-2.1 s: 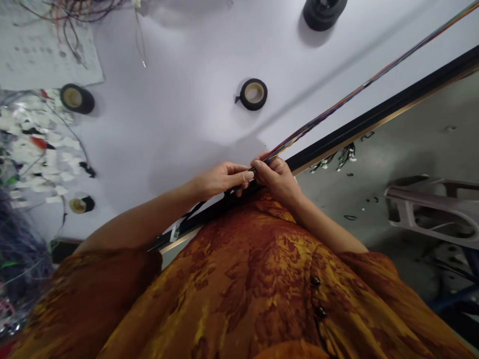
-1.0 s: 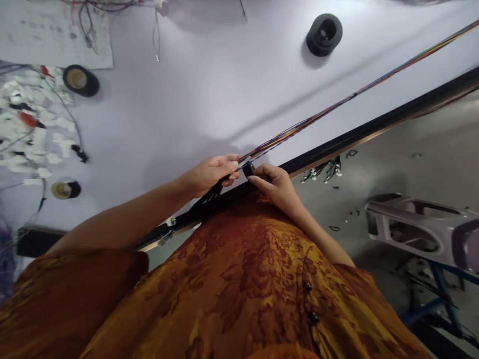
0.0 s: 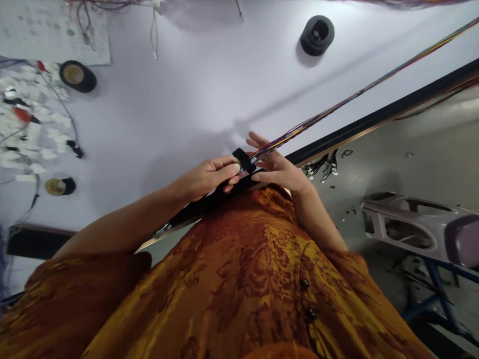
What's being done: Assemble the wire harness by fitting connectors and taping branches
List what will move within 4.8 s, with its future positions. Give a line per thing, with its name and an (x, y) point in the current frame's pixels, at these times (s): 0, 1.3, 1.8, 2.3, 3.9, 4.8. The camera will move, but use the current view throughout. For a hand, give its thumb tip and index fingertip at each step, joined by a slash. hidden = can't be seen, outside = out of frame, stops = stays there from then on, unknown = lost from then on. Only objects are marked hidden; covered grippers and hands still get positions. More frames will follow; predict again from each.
black tape roll with tan core: (242, 161) (243, 174) (237, 163) (230, 146) (231, 178) (231, 193)
multicolored wire harness with black taped branches: (262, 154) (255, 149) (254, 152) (253, 156) (244, 155) (252, 167)
left hand: (243, 167)/(241, 176) (229, 169)/(225, 171) (234, 164)/(229, 181) (226, 172)/(227, 176) (228, 169)/(224, 186) (195, 192)/(202, 193)
right hand: (254, 179)/(248, 146) (247, 190)/(233, 168) (240, 179)/(226, 153) (248, 169)/(233, 174) (232, 192)/(223, 173) (237, 178)/(232, 175)

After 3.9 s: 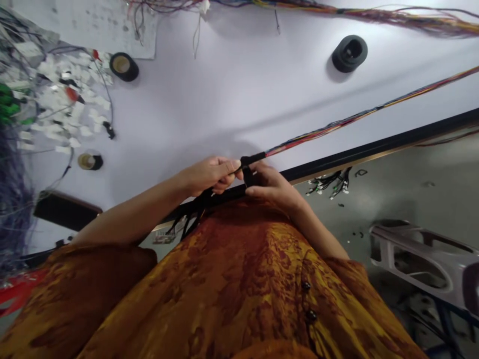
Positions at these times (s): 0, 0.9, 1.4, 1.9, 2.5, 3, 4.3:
black tape roll with tan core: (248, 176) (243, 192) (245, 193) (250, 193) (246, 179) hidden (224, 166)
multicolored wire harness with black taped branches: (263, 156) (269, 169) (270, 172) (264, 160) (269, 164) (264, 162) (267, 155)
left hand: (247, 167)/(239, 183) (210, 185)/(216, 187) (246, 181)/(246, 202) (242, 177)/(248, 175) (242, 179)/(248, 185) (238, 176)/(247, 177) (234, 175)/(227, 181)
right hand: (247, 190)/(240, 171) (252, 177)/(247, 174) (249, 182)/(244, 175) (245, 194)/(258, 175) (273, 175)/(270, 169) unknown

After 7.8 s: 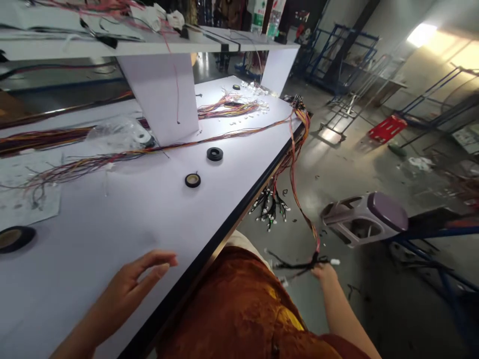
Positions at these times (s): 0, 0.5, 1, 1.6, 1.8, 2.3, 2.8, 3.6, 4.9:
multicolored wire harness with loose ends: (176, 146) (176, 146) (178, 153) (185, 201) (177, 217) (183, 202) (193, 192) (187, 208) (204, 206)
left hand: (171, 268)/(176, 262) (138, 253)/(150, 260) (142, 233)/(156, 236) (88, 286)/(99, 270) (102, 288)/(109, 274) (134, 305)/(134, 296) (164, 221)/(165, 214) (169, 257)/(172, 255) (181, 252)/(180, 252)

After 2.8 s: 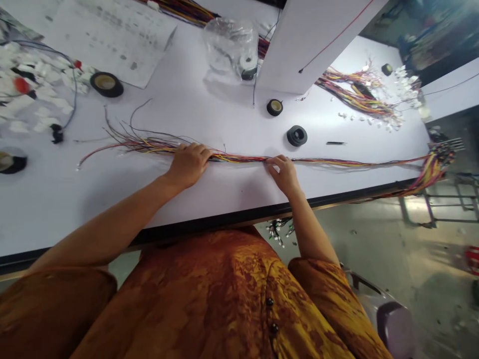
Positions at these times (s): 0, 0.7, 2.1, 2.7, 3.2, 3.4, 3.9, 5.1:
multicolored wire harness with loose ends: (251, 159) (237, 172) (251, 183) (259, 179) (272, 176) stops
left hand: (209, 164)/(214, 157) (193, 198)/(195, 196) (203, 202)/(202, 200) (218, 199)/(217, 197) (266, 181)/(266, 181) (262, 171)/(257, 169) (264, 171)/(266, 167) (218, 174)/(209, 144)
right hand: (267, 165)/(264, 163) (225, 173)/(221, 174) (260, 105)/(261, 101) (278, 174)/(274, 176) (281, 174)/(282, 173) (284, 173)/(289, 172) (275, 174)/(277, 173) (290, 153)/(287, 151)

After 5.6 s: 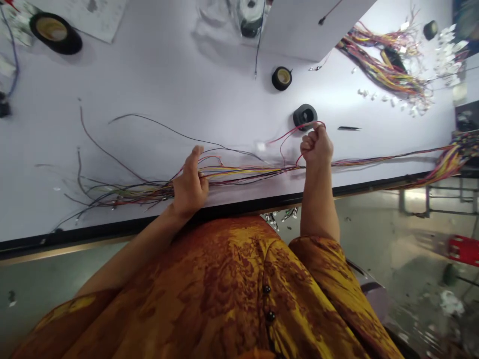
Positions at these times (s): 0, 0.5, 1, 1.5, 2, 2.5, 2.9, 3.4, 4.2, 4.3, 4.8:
multicolored wire harness with loose ends: (269, 171) (265, 170) (265, 175) (264, 176) (267, 176) (265, 177) (267, 178) (264, 181) (247, 172) (245, 171) (248, 181)
left hand: (203, 178)/(199, 143) (204, 174)/(199, 148) (205, 171)/(200, 148) (205, 172)/(200, 148) (205, 172)/(200, 149) (205, 174)/(198, 147) (204, 180)/(196, 147) (205, 198)/(212, 195) (176, 200)/(184, 200) (171, 201)/(181, 197) (135, 200)/(135, 194)
right hand: (312, 114)/(307, 129) (305, 131)/(303, 134) (273, 180)/(270, 178) (279, 176)/(275, 172) (283, 176)/(279, 176) (284, 175)/(280, 175) (285, 179)/(281, 178) (278, 179)/(277, 182) (252, 157)/(251, 158) (261, 159)/(259, 159) (424, 120)/(400, 142)

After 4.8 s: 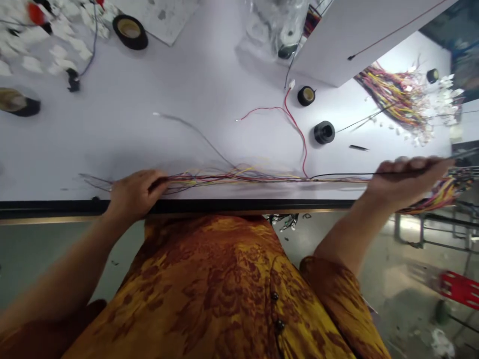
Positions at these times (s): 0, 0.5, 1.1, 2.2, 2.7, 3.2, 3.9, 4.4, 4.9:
multicolored wire harness with loose ends: (277, 177) (271, 177) (262, 173) (301, 178) (300, 176) (300, 174) (272, 172) (277, 172) (288, 170)
left hand: (166, 183)/(165, 178) (235, 173)/(243, 165) (217, 158)/(212, 148) unknown
right hand: (435, 143)/(413, 159) (274, 153)/(265, 156) (236, 143)/(233, 146) (260, 142)/(261, 137) unknown

